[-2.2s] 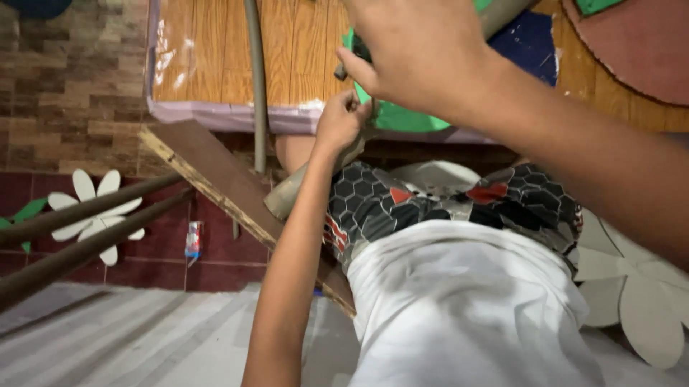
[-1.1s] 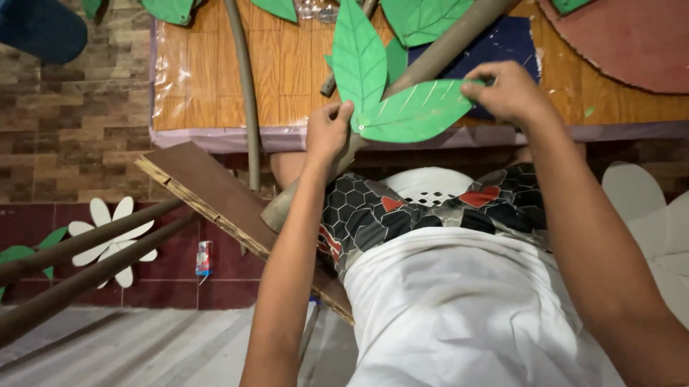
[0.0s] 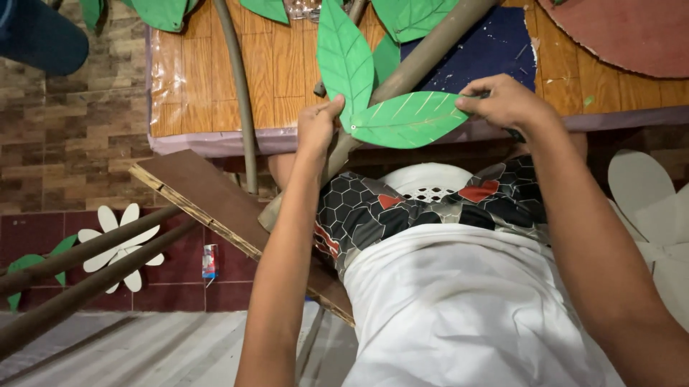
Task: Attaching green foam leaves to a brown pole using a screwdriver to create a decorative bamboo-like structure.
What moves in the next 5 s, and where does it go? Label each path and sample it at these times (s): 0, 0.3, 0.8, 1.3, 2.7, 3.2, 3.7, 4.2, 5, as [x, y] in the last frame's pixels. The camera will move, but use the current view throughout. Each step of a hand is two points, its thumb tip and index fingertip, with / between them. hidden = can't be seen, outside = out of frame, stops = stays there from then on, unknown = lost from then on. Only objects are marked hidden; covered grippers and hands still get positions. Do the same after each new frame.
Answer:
thick brown pole with wooden base: [441, 41] [441, 41] outside outside outside outside outside stops
green foam leaf pair with pale veins: [370, 99] [373, 101] [370, 112] [354, 113] [330, 122] [333, 98] stops
green foam leaf pair with dark veins: [409, 16] [409, 16] [409, 16] [409, 16] [409, 16] [409, 16] [409, 16] [409, 16] outside
green-handled screwdriver: [515, 133] [515, 132] [491, 102] [538, 97] [467, 30] [538, 76] [469, 37] [520, 69] [590, 122]
left hand: [344, 97]/[349, 103] [348, 95]/[344, 105] [366, 167]/[339, 142] [332, 176]/[321, 156] [320, 181]/[304, 160] [296, 162]/[287, 139] [309, 66]/[294, 46] [396, 11]/[375, 21] outside/[342, 1]
right hand: [457, 100]/[460, 108] [461, 101]/[460, 105] [469, 112]/[467, 117] [508, 99]/[503, 110] [442, 25]/[437, 16] [419, 61]/[438, 6] [438, 52]/[447, 5] [488, 72]/[486, 53] [552, 116]/[543, 103]

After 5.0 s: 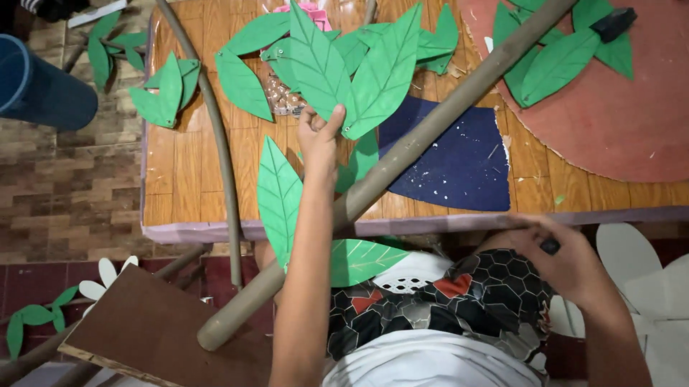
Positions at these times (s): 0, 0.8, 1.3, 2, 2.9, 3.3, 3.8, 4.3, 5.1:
green foam leaf pair with dark veins: [352, 84] [395, 134] [378, 106] [395, 122] [369, 91] [367, 98] [361, 106] [359, 109] [344, 128]
green-handled screwdriver: [550, 246] [509, 224] [471, 230] [428, 196] [528, 165] [544, 170] [550, 168] [555, 169] [486, 179]
left hand: [338, 108]/[317, 117] [373, 152]/[359, 147] [364, 135]/[362, 140] [386, 135]/[372, 126] [387, 126]/[346, 98] [395, 136]/[382, 123] [397, 140]/[386, 148] [396, 144]/[389, 142] [370, 156]/[352, 142]
right hand: [515, 237]/[507, 218] [475, 207]/[469, 201] [433, 193]/[432, 180] [412, 138]/[410, 144] [655, 133]/[605, 155] outside/[650, 176] outside/[660, 179] outside/[666, 177] [576, 175]/[530, 176]

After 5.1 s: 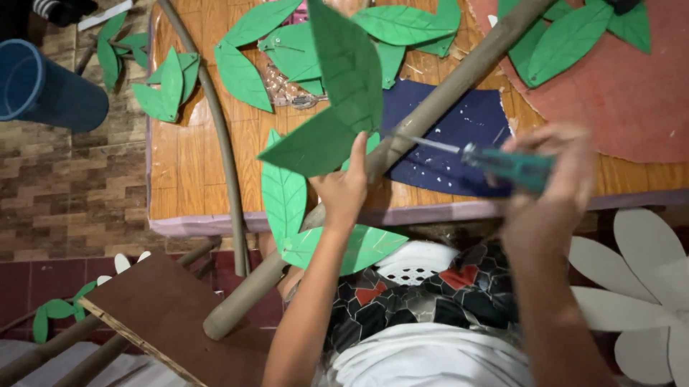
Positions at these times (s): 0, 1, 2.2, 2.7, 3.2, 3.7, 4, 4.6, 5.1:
green foam leaf pair with dark veins: [336, 110] [309, 122] [285, 144] [274, 149] [274, 155] [266, 160] [268, 161] [262, 165] [270, 165]
green-handled screwdriver: [482, 157] [444, 172] [439, 186] [429, 182] [430, 189] [421, 189] [418, 191] [417, 197] [422, 196]
left hand: [365, 139]/[346, 126] [335, 145]/[322, 136] [327, 166]/[323, 163] [318, 157]/[329, 182] [320, 163]/[329, 184] [307, 164]/[295, 158] [309, 166]/[306, 165] [306, 168]/[297, 164] [311, 168]/[311, 173]
right hand: [578, 148]/[529, 152] [467, 194]/[485, 165] [463, 204]/[478, 173] [458, 208]/[481, 166] [457, 216]/[492, 177] [463, 206]/[479, 169] [452, 215]/[479, 165] [447, 222]/[475, 174] [458, 208]/[485, 173]

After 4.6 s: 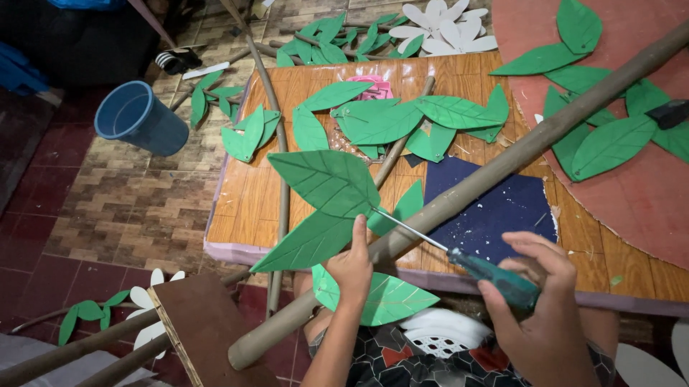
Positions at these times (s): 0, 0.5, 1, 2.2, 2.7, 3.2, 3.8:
green foam leaf pair with dark veins: [322, 209] [327, 210] [341, 200] [356, 214] [454, 312] [462, 315] [484, 236]
green-handled screwdriver: [461, 258] [463, 259] [461, 246] [465, 257] hidden hidden [573, 364]
left hand: [359, 217]/[351, 213] [362, 218]/[360, 222] [370, 220]/[362, 221] [369, 219]/[367, 218] [426, 273]/[440, 288] [429, 277]/[432, 264] [489, 270]/[478, 256]
right hand: [487, 286]/[517, 246] [497, 276]/[525, 248] [481, 266]/[496, 247] [488, 282]/[508, 249] [502, 307]/[488, 291] [502, 318]/[500, 299] outside/[592, 368]

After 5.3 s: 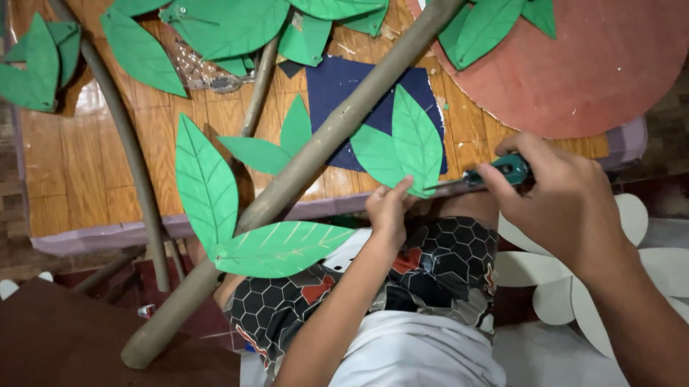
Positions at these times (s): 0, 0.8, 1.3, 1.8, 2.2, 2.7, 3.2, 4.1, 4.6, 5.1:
green foam leaf pair with dark veins: [402, 148] [400, 145] [400, 143] [399, 144] [398, 143] [398, 144] [398, 145] [426, 143] [378, 139] [387, 151]
green-handled screwdriver: [480, 177] [464, 173] [462, 186] [458, 181] [455, 184] [456, 176] [461, 187] [531, 218] [451, 181] [460, 197]
left hand: [410, 176]/[387, 196] [408, 177]/[387, 199] [409, 178]/[388, 199] [409, 177]/[389, 196] [407, 177]/[384, 199] [407, 177]/[385, 200] [408, 178]/[385, 201] [436, 197]/[414, 201] [405, 194]/[401, 183] [409, 214]/[404, 197]
right hand: [485, 170]/[505, 156] [471, 179]/[482, 146] [439, 189]/[465, 184] [473, 191]/[468, 162] [455, 193]/[461, 155] [466, 168]/[485, 144] [463, 198]/[462, 139] [536, 233]/[523, 233] [419, 203]/[420, 201] [420, 222]/[424, 234]

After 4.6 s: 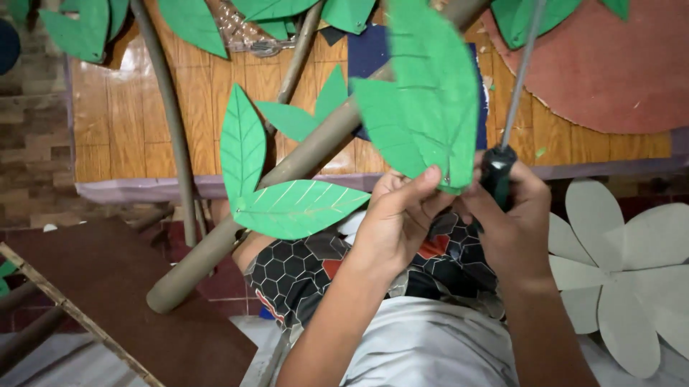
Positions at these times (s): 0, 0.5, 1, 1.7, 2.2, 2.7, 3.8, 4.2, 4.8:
green foam leaf pair with dark veins: [424, 105] [433, 119] [436, 123] [451, 132] [438, 131] [400, 139] [299, 112] [300, 109] [272, 136]
green-handled screwdriver: [500, 157] [507, 175] [508, 178] [530, 204] [514, 186] [518, 193] [400, 246] [505, 183] [479, 237]
left hand: [447, 167]/[442, 156] [449, 189]/[444, 171] [451, 202]/[449, 182] [447, 200]/[447, 210] [433, 181]/[435, 189] [388, 202]/[417, 185] [327, 158]/[339, 141] [322, 167]/[337, 154] [316, 184]/[318, 178]
right hand: [461, 178]/[461, 177] [459, 199]/[462, 212] [466, 203]/[464, 208] [465, 202]/[481, 217] [465, 202]/[464, 187] [478, 226]/[459, 198] [411, 274]/[389, 243] [528, 244]/[533, 172] [472, 250]/[454, 271]

